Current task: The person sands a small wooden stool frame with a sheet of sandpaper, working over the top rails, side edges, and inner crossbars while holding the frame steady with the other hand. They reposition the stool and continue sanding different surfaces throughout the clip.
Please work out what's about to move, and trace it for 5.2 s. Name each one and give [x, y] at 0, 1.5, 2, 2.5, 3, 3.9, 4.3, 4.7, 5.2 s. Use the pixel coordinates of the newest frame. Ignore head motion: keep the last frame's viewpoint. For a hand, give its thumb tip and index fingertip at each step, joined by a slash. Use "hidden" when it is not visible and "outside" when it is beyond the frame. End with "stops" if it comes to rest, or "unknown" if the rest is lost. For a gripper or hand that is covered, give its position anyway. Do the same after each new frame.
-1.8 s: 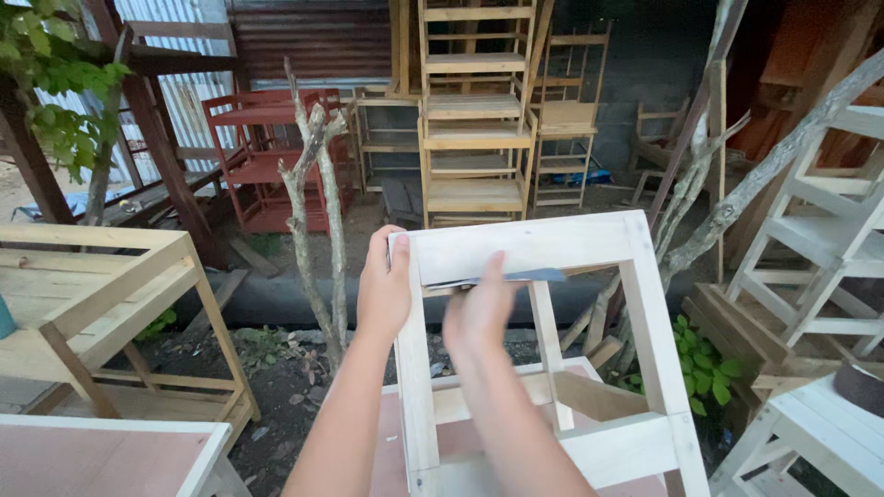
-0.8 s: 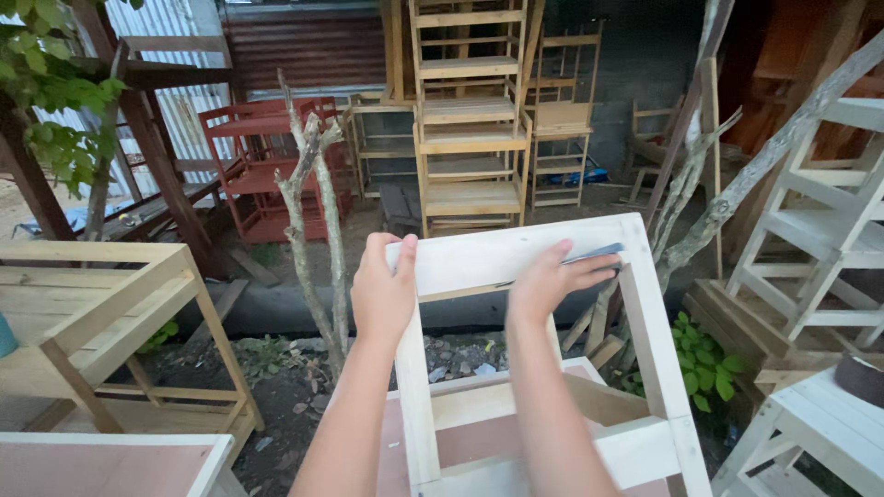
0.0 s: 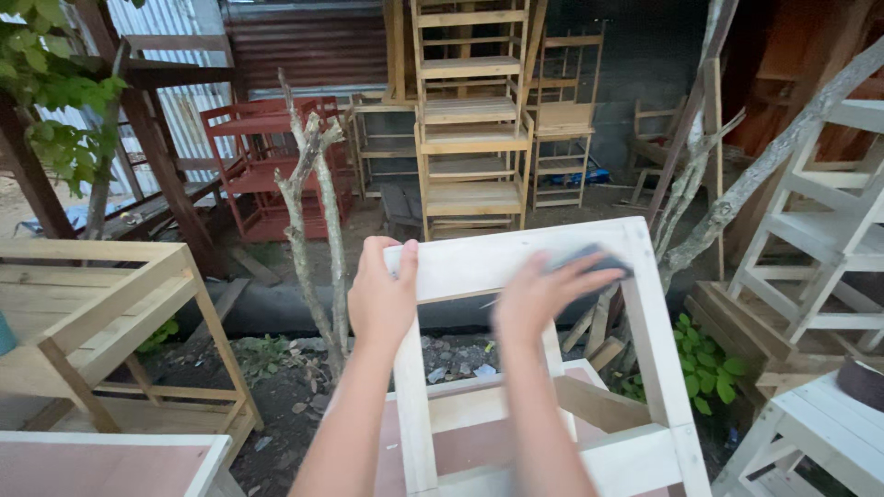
dark gray sandpaper sheet: [573, 269] [478, 263] [491, 275] [509, 270] [513, 289] [514, 282] [521, 287] [508, 295] [558, 287]
left hand: [409, 245]/[391, 250] [403, 246]/[390, 250] [403, 245]/[391, 248] [375, 248]/[391, 254] [390, 240]/[385, 241] [393, 242]/[389, 245] [385, 246]/[386, 249] stops
right hand: [528, 256]/[594, 255] [438, 300]/[461, 243] [461, 330]/[439, 268] [462, 301]/[443, 266] [475, 331]/[466, 276] [504, 262]/[514, 248] [538, 261]/[557, 271] [523, 264]/[571, 270] [553, 278]/[556, 273]

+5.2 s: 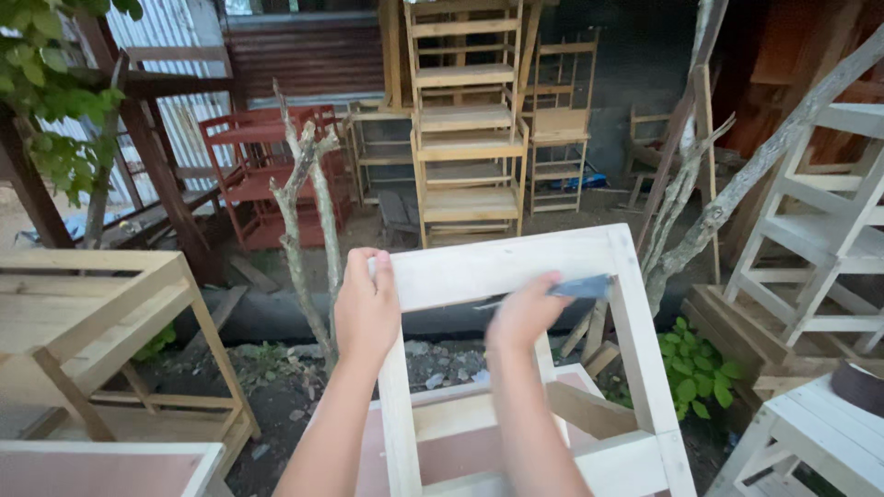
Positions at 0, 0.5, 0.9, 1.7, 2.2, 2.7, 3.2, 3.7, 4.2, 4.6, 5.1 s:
dark gray sandpaper sheet: [550, 293] [507, 301] [536, 294] [503, 303] [544, 295] [535, 300] [538, 305] [469, 301] [497, 287] [477, 290] [541, 283]
right hand: [544, 283]/[549, 278] [515, 275]/[562, 278] [531, 276]/[559, 284] [528, 268]/[563, 272] [538, 279]/[556, 281] [536, 275]/[570, 277] [544, 279]/[518, 253] [475, 283]/[477, 262] [471, 296]/[481, 271] [470, 275]/[455, 254] [534, 261]/[566, 271]

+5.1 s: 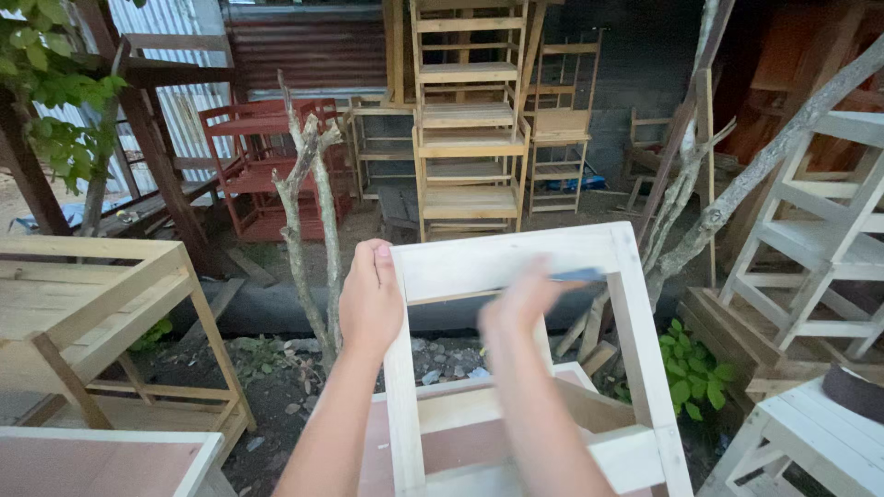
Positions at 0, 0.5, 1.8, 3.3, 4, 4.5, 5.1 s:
small white wooden stool: [524, 391] [521, 389] [524, 392] [528, 394] [514, 370] [520, 360] [512, 362]
dark gray sandpaper sheet: [541, 280] [544, 281] [529, 296] [552, 289] [427, 328] [422, 306] [479, 413]
left hand: [381, 249]/[385, 252] [381, 246]/[382, 248] [381, 248]/[383, 251] [386, 251]/[386, 250] [386, 289]/[389, 296] [385, 304]/[390, 304] [408, 306]/[386, 321]
right hand: [536, 258]/[567, 270] [534, 257]/[543, 270] [539, 269]/[515, 276] [555, 261]/[550, 256] [423, 310]/[404, 322] [404, 319]/[388, 325] [463, 432]/[436, 374]

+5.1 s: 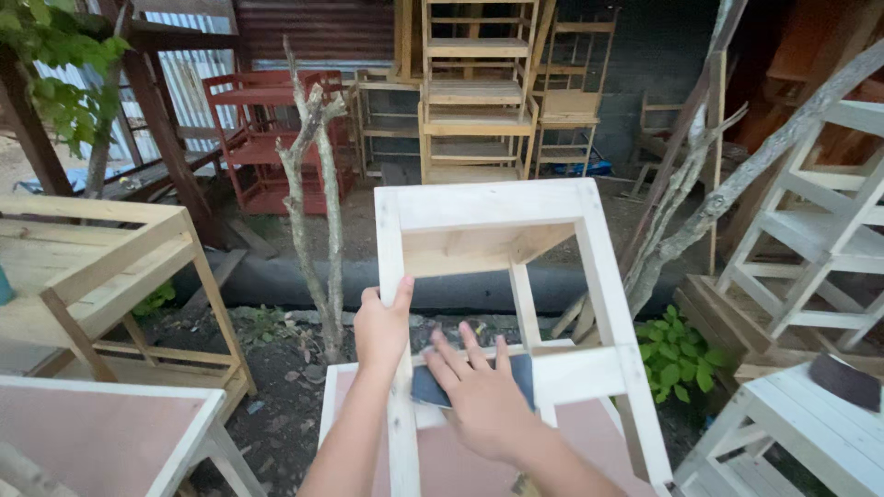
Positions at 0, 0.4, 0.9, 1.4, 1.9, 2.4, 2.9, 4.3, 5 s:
small white wooden stool: [507, 335] [494, 319] [489, 320] [492, 327] [503, 334] [508, 337] [512, 339] [499, 342] [487, 329]
dark gray sandpaper sheet: [472, 382] [554, 338] [502, 364] [499, 359] [476, 377] [482, 380] [479, 384] [545, 376] [521, 358]
left hand: [407, 277]/[385, 292] [403, 290]/[381, 309] [393, 295]/[375, 315] [395, 301]/[376, 319] [402, 311]/[383, 326] [396, 311]/[390, 323] [398, 315]/[390, 327] [448, 364]/[407, 300] [462, 351]/[444, 363]
right hand: [456, 399]/[432, 344] [497, 355]/[507, 312] [451, 376]/[451, 322] [483, 382]/[462, 343] [490, 387]/[437, 361] [478, 395]/[425, 369] [480, 396]/[422, 374] [580, 374]/[525, 356] [550, 362]/[510, 347]

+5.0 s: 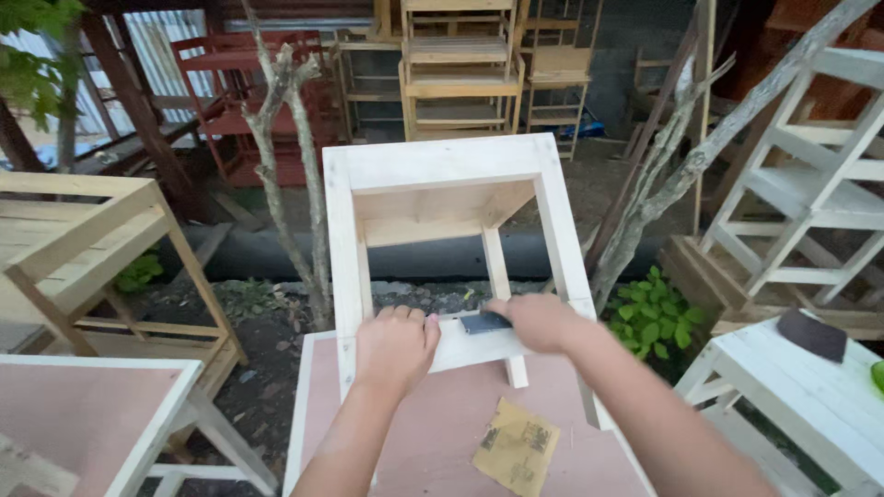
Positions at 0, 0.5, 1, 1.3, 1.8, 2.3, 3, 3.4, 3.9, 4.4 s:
dark gray sandpaper sheet: [497, 320] [502, 321] [510, 331] [511, 340] [506, 335] [495, 334] [499, 316] stops
left hand: [435, 315]/[419, 327] [440, 315]/[422, 338] [447, 323]/[426, 346] [448, 327]/[427, 350] [443, 326]/[423, 351] [441, 321]/[420, 344] stops
right hand: [525, 323]/[486, 311] [532, 319]/[492, 313] [541, 328]/[492, 317] [547, 339]/[501, 318] [535, 331]/[499, 316] [527, 338]/[505, 318] [548, 313]/[486, 309] [541, 308]/[484, 307] [534, 314]/[485, 314] [543, 319]/[479, 315]

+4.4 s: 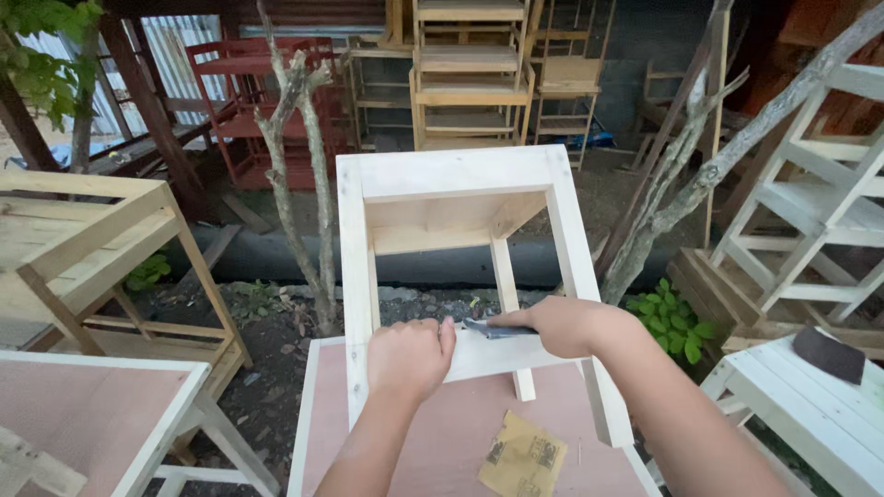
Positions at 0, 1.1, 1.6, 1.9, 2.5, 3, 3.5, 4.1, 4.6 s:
small white wooden stool: [470, 300] [484, 307] [487, 309] [494, 315] [492, 313] [492, 316] [491, 315] [487, 313] [470, 302]
dark gray sandpaper sheet: [507, 329] [529, 340] [399, 286] [405, 273] [369, 256] [370, 255] [390, 288] [395, 256] [575, 262]
left hand: [449, 323]/[430, 348] [352, 287]/[361, 299] [360, 287]/[375, 303] [365, 294]/[380, 307] [398, 312]/[371, 286] [379, 308]/[372, 286] [368, 305]/[386, 308] [359, 297]/[373, 311] [382, 293]/[361, 302]
right hand: [552, 332]/[487, 325] [562, 341]/[502, 326] [381, 293]/[385, 277] [382, 281]/[367, 291] [357, 289]/[388, 250] [355, 302]/[387, 251] [363, 286]/[388, 253] [391, 266]/[361, 289] [589, 307]/[578, 249]

